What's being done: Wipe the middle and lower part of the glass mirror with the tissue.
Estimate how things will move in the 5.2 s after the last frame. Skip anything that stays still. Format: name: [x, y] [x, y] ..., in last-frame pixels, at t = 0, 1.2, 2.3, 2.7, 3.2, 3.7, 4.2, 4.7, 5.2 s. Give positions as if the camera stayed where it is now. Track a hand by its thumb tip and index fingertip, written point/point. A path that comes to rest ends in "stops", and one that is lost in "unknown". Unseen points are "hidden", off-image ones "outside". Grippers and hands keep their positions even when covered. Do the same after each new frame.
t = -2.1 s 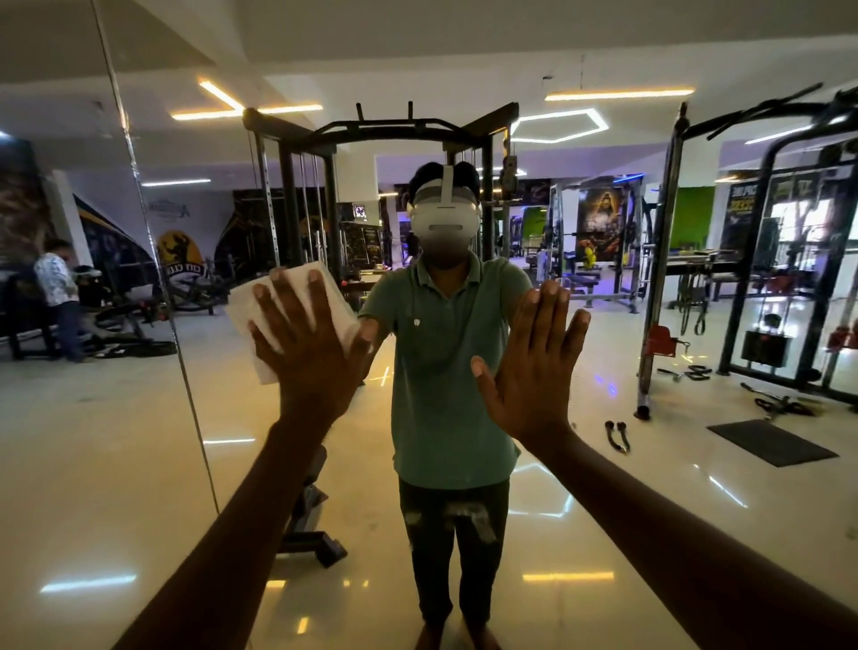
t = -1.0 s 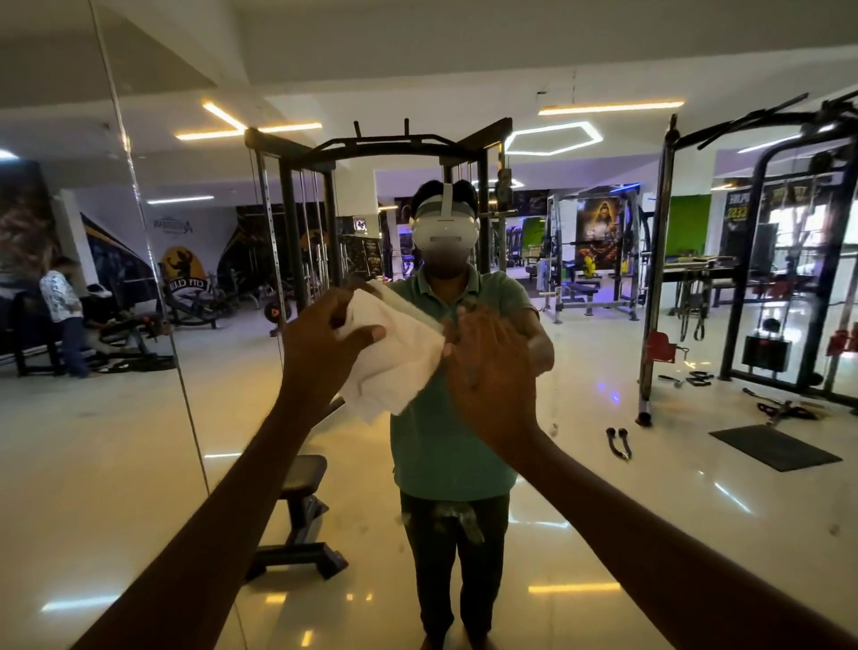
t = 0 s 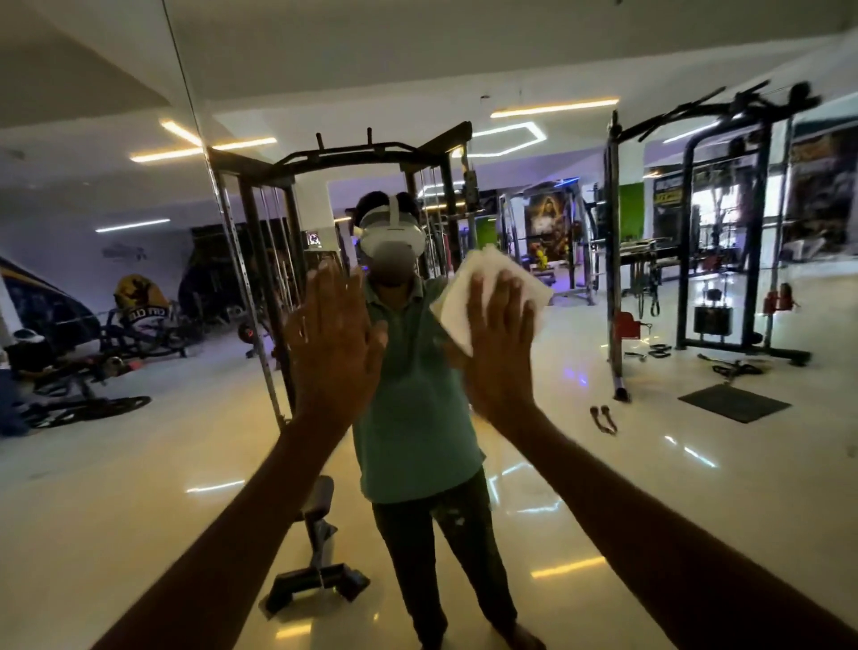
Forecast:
white folded tissue: [491, 300] [418, 387] [501, 295] [396, 328] [326, 299] [364, 293] [430, 377] [479, 355] [563, 336]
left hand: [380, 324]/[352, 279] [352, 352]/[330, 300] [353, 358]/[328, 302] [332, 356]/[307, 300] [277, 368]/[225, 311] [247, 368]/[225, 315] [315, 350]/[288, 297] [357, 342]/[324, 299] [475, 361]/[455, 313]
right hand: [452, 339]/[489, 278] [386, 417]/[395, 368] [466, 315]/[494, 267] [359, 354]/[362, 299] [290, 330]/[287, 272] [325, 314]/[343, 257] [401, 396]/[408, 345] [449, 373]/[460, 324] [528, 356]/[540, 305]

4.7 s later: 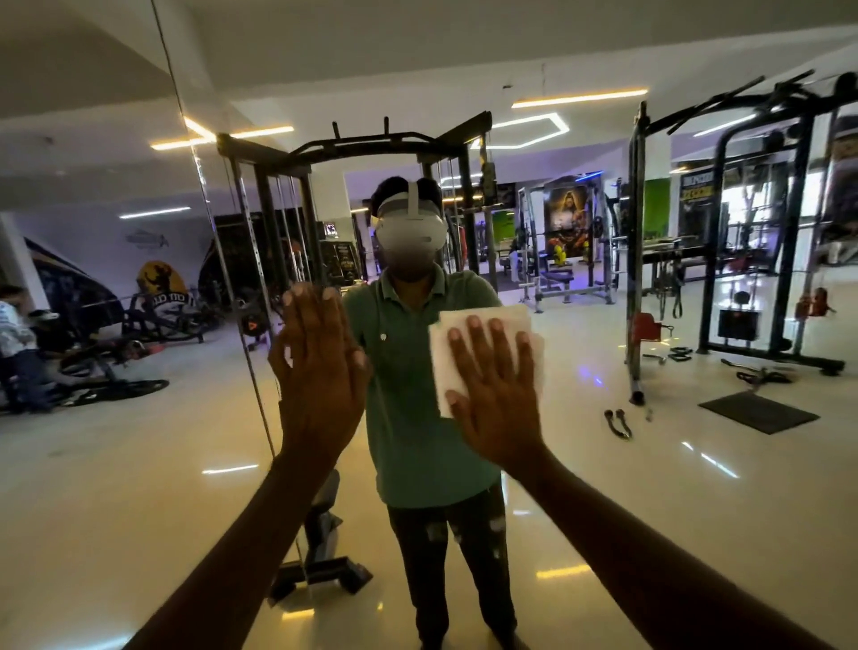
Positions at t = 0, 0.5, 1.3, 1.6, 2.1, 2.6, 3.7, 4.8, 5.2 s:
white folded tissue: [485, 363] [579, 345] [737, 290] [694, 314] [671, 375] [807, 310] [788, 240] [707, 224] [716, 257]
left hand: [352, 345]/[317, 298] [481, 370]/[461, 317] [547, 341]/[523, 289] [563, 315]/[544, 262] [611, 311]/[603, 253] [693, 305]/[685, 251] [654, 330]/[619, 278] [670, 402]/[648, 351] [673, 410]/[647, 361]
right hand: [452, 381]/[465, 328] [540, 366]/[556, 310] [681, 292]/[749, 257] [657, 344]/[668, 287] [635, 406]/[640, 352] [762, 315]/[795, 274] [737, 262]/[768, 203] [680, 268]/[666, 214] [705, 298]/[679, 265]

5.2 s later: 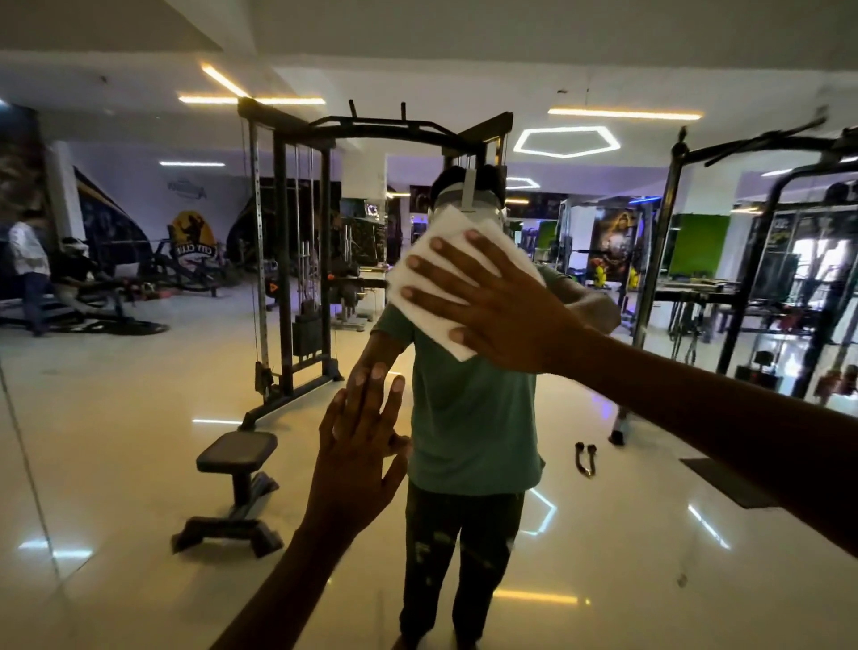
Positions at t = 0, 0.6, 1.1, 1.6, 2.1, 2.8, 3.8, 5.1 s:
white folded tissue: [463, 281] [524, 320] [547, 305] [676, 348] [750, 345] [681, 310] [853, 363] outside
left hand: [409, 437]/[390, 379] [417, 442]/[393, 382] [480, 417]/[454, 347] [550, 387]/[532, 317] [541, 391]/[528, 324] [537, 404]/[525, 327] [735, 410]/[721, 337] [690, 456]/[682, 387]
right hand: [449, 324]/[414, 282] [494, 349]/[487, 294] [500, 330]/[512, 269] [616, 348]/[676, 304] [676, 331]/[761, 301] [634, 345]/[645, 283] [781, 374]/[829, 321] [829, 474]/outside

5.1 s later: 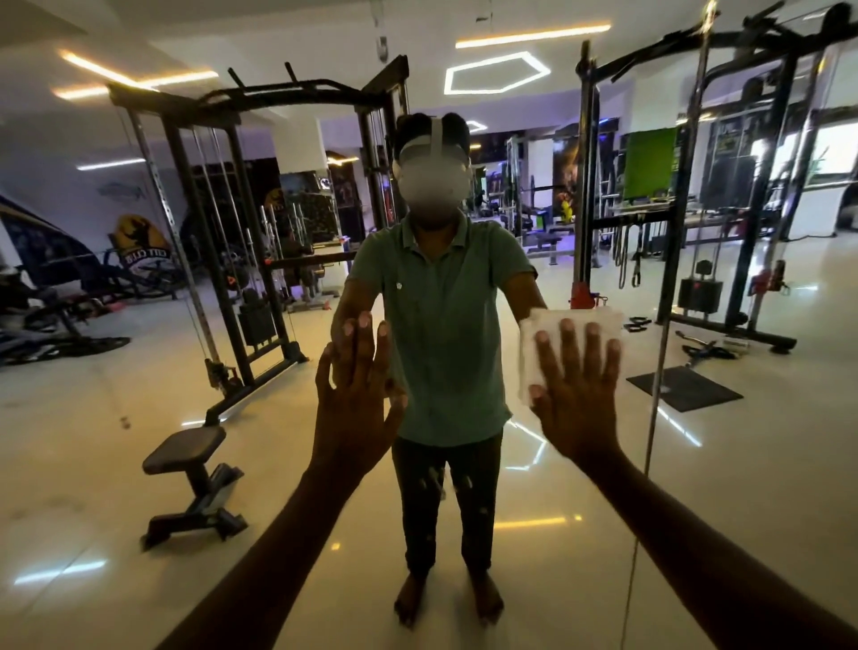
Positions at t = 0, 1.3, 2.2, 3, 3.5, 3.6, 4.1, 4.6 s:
white folded tissue: [571, 359] [601, 351] [504, 409] [580, 417] [518, 422] [551, 413] [454, 420] [332, 420]
left hand: [403, 388]/[375, 328] [408, 390]/[376, 330] [402, 434]/[365, 376] [371, 457]/[330, 401] [347, 475]/[303, 417] [336, 472]/[275, 418] [299, 487]/[251, 422] [272, 498]/[221, 424]
right hand: [532, 380]/[549, 329] [560, 355]/[606, 317] [472, 438]/[474, 390] [546, 429]/[568, 384] [494, 443]/[506, 395] [522, 426]/[553, 380] [432, 440]/[440, 395] [286, 451]/[276, 409]

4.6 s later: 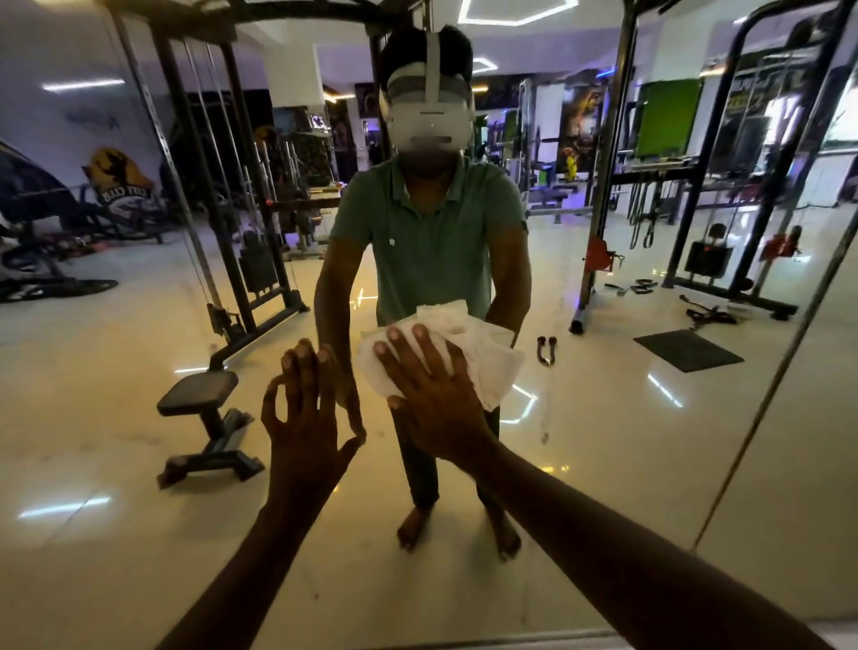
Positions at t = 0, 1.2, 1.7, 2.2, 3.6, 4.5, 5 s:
white folded tissue: [441, 357] [547, 295] [430, 250] [371, 212] [231, 305] [402, 385] [407, 454]
left hand: [365, 437]/[316, 357] [386, 392]/[326, 325] [353, 359]/[276, 296] [354, 363]/[278, 294] [301, 443]/[261, 389] [291, 434]/[260, 398] [287, 478]/[261, 445]
right hand: [389, 388]/[380, 342] [498, 313]/[530, 256] [399, 277]/[400, 212] [335, 251]/[319, 179] [216, 353]/[159, 313] [369, 397]/[379, 351] [379, 463]/[382, 427]

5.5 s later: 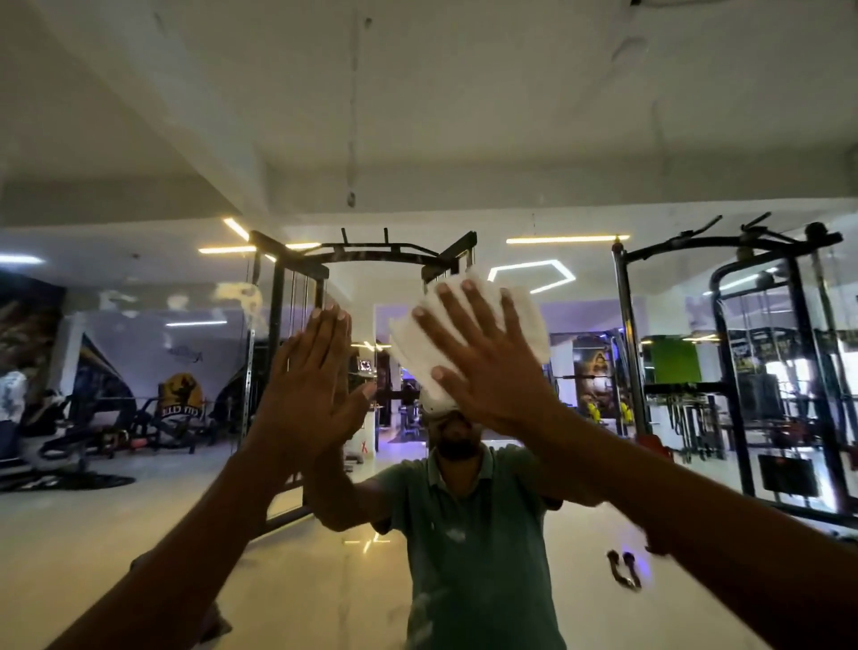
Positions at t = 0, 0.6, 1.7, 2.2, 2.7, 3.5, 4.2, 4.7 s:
white folded tissue: [469, 336] [500, 349] [505, 355] [507, 360] [461, 352] [382, 265] [403, 347] [650, 390]
left hand: [375, 383]/[343, 316] [371, 389]/[340, 315] [369, 392]/[339, 314] [361, 402]/[331, 320] [340, 423]/[294, 345] [338, 422]/[294, 344] [333, 430]/[296, 348] [515, 420]/[479, 341]
right hand: [435, 362]/[431, 306] [465, 370]/[466, 310] [460, 372]/[477, 313] [464, 385]/[475, 321] [423, 384]/[416, 323] [347, 295]/[346, 239] [366, 374]/[366, 318] [603, 386]/[635, 333]

